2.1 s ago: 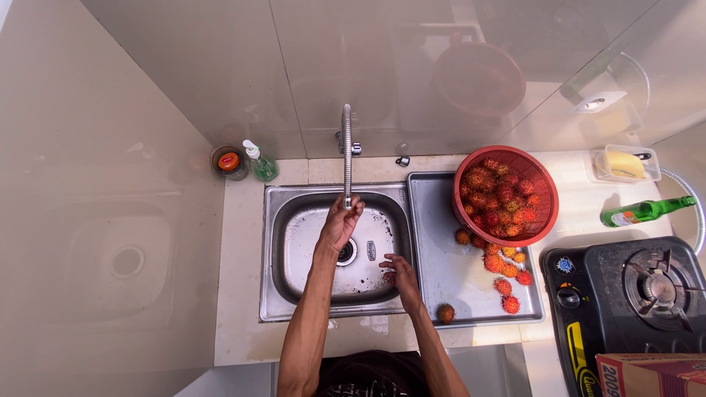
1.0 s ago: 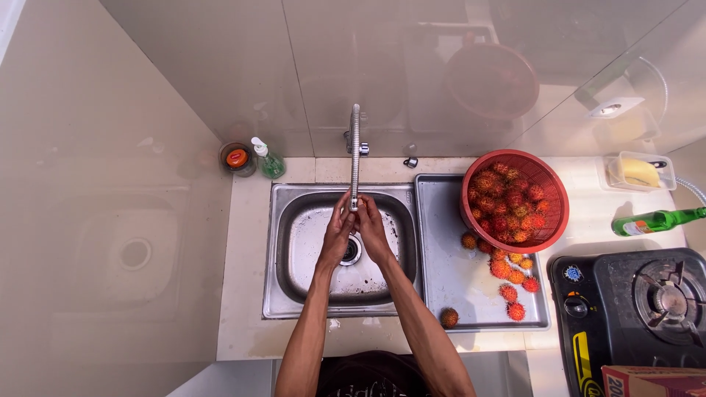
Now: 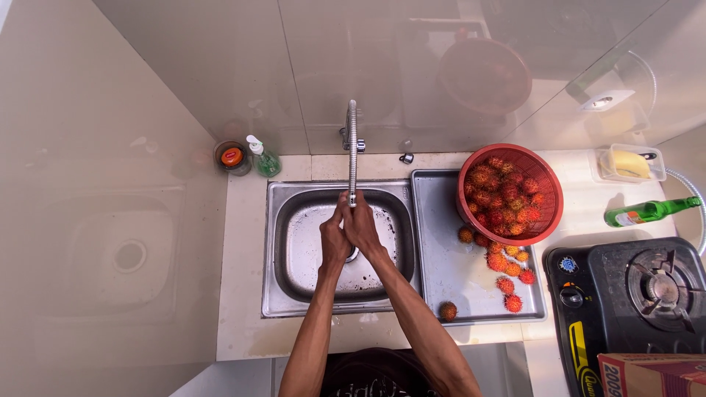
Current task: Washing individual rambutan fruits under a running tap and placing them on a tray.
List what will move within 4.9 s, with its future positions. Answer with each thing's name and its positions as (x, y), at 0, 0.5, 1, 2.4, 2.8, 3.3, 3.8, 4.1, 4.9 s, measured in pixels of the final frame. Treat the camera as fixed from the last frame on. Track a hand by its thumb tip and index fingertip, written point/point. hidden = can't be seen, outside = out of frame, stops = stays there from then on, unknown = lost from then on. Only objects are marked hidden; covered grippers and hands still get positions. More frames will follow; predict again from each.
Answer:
left hand: (355, 215)/(352, 197) (357, 216)/(351, 193) (353, 215)/(354, 197) (356, 213)/(354, 193) (346, 205)/(349, 190) (343, 200)/(346, 191) (354, 197)/(354, 192) (345, 190)/(357, 200) (346, 191)/(362, 196)
right hand: (358, 195)/(342, 195) (357, 198)/(348, 197) (349, 201)/(348, 191) (360, 202)/(354, 200) (357, 198)/(345, 197) (351, 203)/(355, 193) (364, 208)/(366, 198) (373, 206)/(373, 196) (364, 203)/(362, 198)

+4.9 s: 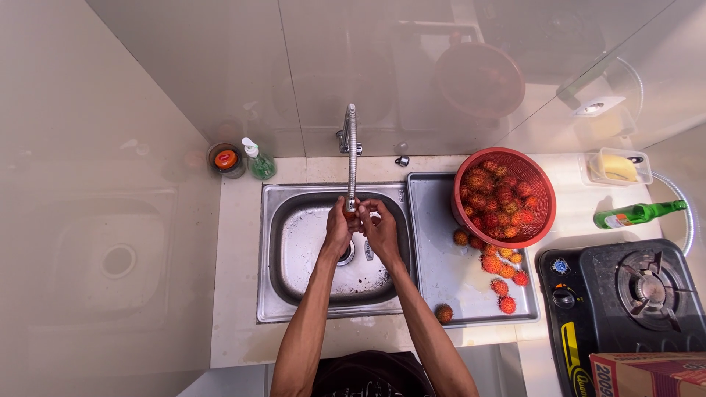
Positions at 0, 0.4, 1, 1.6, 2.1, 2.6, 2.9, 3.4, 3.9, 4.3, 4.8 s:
left hand: (343, 195)/(359, 200) (351, 208)/(348, 185) (349, 208)/(357, 196) (344, 211)/(347, 197) (345, 214)/(345, 199) (336, 215)/(337, 201) (343, 215)/(341, 199) (334, 212)/(345, 206) (328, 211)/(350, 204) (328, 207)/(350, 212) (322, 208)/(336, 198)
right hand: (361, 208)/(360, 203) (354, 210)/(356, 192) (354, 204)/(353, 199) (345, 201)/(330, 199) (339, 198)/(338, 195) (344, 196)/(341, 200) (355, 187)/(350, 208) (329, 201)/(335, 207) (336, 201)/(341, 199) (328, 210)/(336, 206) (346, 194)/(344, 197)

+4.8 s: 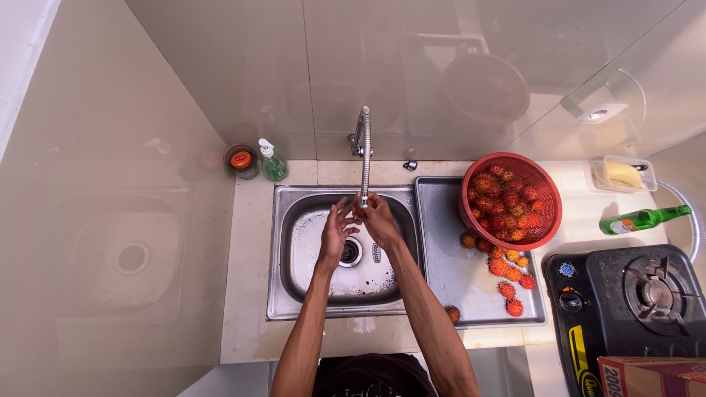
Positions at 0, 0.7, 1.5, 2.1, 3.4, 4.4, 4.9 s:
orange-yellow rambutan: (361, 207) (379, 220) (379, 206) (360, 208) (365, 209) (364, 208) (440, 205)
left hand: (334, 205)/(347, 197) (364, 192)/(356, 200) (349, 187)/(352, 199) (335, 195)/(353, 203) (342, 192)/(359, 198) (343, 203)/(362, 212) (354, 273)/(347, 268)
right hand: (357, 193)/(355, 196) (379, 209)/(376, 208) (366, 205)/(368, 198) (345, 204)/(351, 196) (351, 200)/(353, 193) (361, 201)/(360, 196) (428, 207)/(436, 194)

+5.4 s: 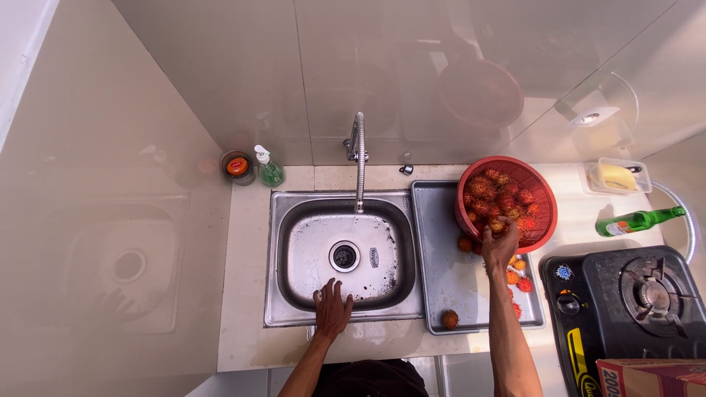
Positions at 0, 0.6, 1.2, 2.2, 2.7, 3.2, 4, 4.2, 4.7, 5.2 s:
orange-yellow rambutan: (496, 225) (507, 208) (499, 214) stops
red rambutan: hidden hidden (510, 285) (456, 255) (365, 216) (348, 218) (350, 219) (363, 210) (353, 221) (358, 219)
left hand: (350, 296)/(341, 282) (353, 299)/(342, 285) (353, 298)/(344, 287) (351, 299)/(343, 288) (344, 287)/(339, 276) (336, 221)/(337, 212) (344, 207)/(353, 209) (359, 215)/(359, 202) (350, 207)/(354, 213) (350, 219)/(365, 205)
right hand: (488, 226)/(500, 218) (508, 217)/(514, 206) (504, 274)/(510, 265) (447, 253)/(446, 245) (367, 206)/(356, 207) (352, 209)/(338, 204) (388, 245)/(382, 235) (390, 244)/(382, 235) (382, 243)/(374, 235) (365, 227)/(366, 216)

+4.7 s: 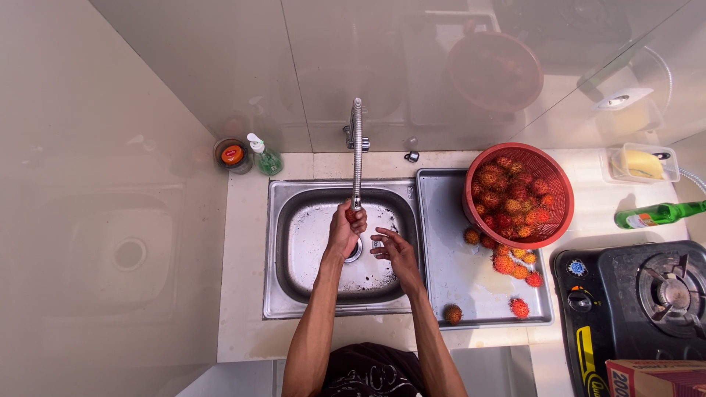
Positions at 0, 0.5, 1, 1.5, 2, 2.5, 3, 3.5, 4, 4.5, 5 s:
left hand: (352, 199)/(356, 205) (350, 213)/(367, 198) (356, 212)/(355, 196) (357, 206)/(359, 191) (353, 203)/(354, 190) (353, 205)/(359, 192) (358, 206)/(357, 189) (350, 205)/(352, 193) (346, 208)/(338, 186) (348, 207)/(350, 189) (342, 205)/(350, 192)
right hand: (384, 237)/(377, 228) (366, 221)/(368, 209) (364, 212)/(366, 199) (358, 215)/(362, 200) (356, 209)/(359, 190) (360, 208)/(361, 191) (342, 202)/(338, 190) (345, 201)/(343, 186) (353, 201)/(343, 200) stops

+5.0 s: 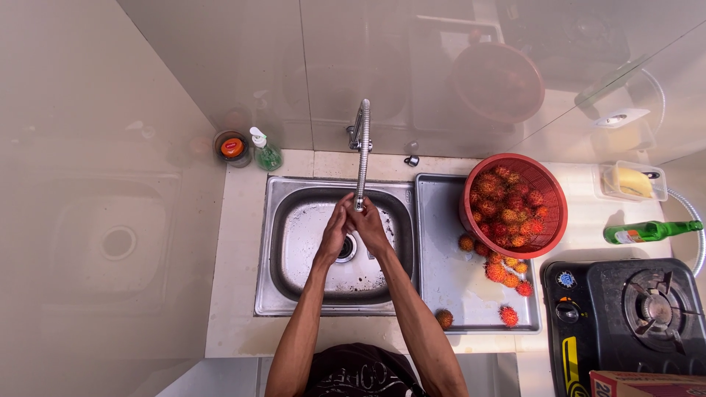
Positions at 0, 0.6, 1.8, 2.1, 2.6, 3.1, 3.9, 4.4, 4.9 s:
left hand: (343, 206)/(351, 193) (327, 202)/(349, 190) (332, 201)/(355, 190) stops

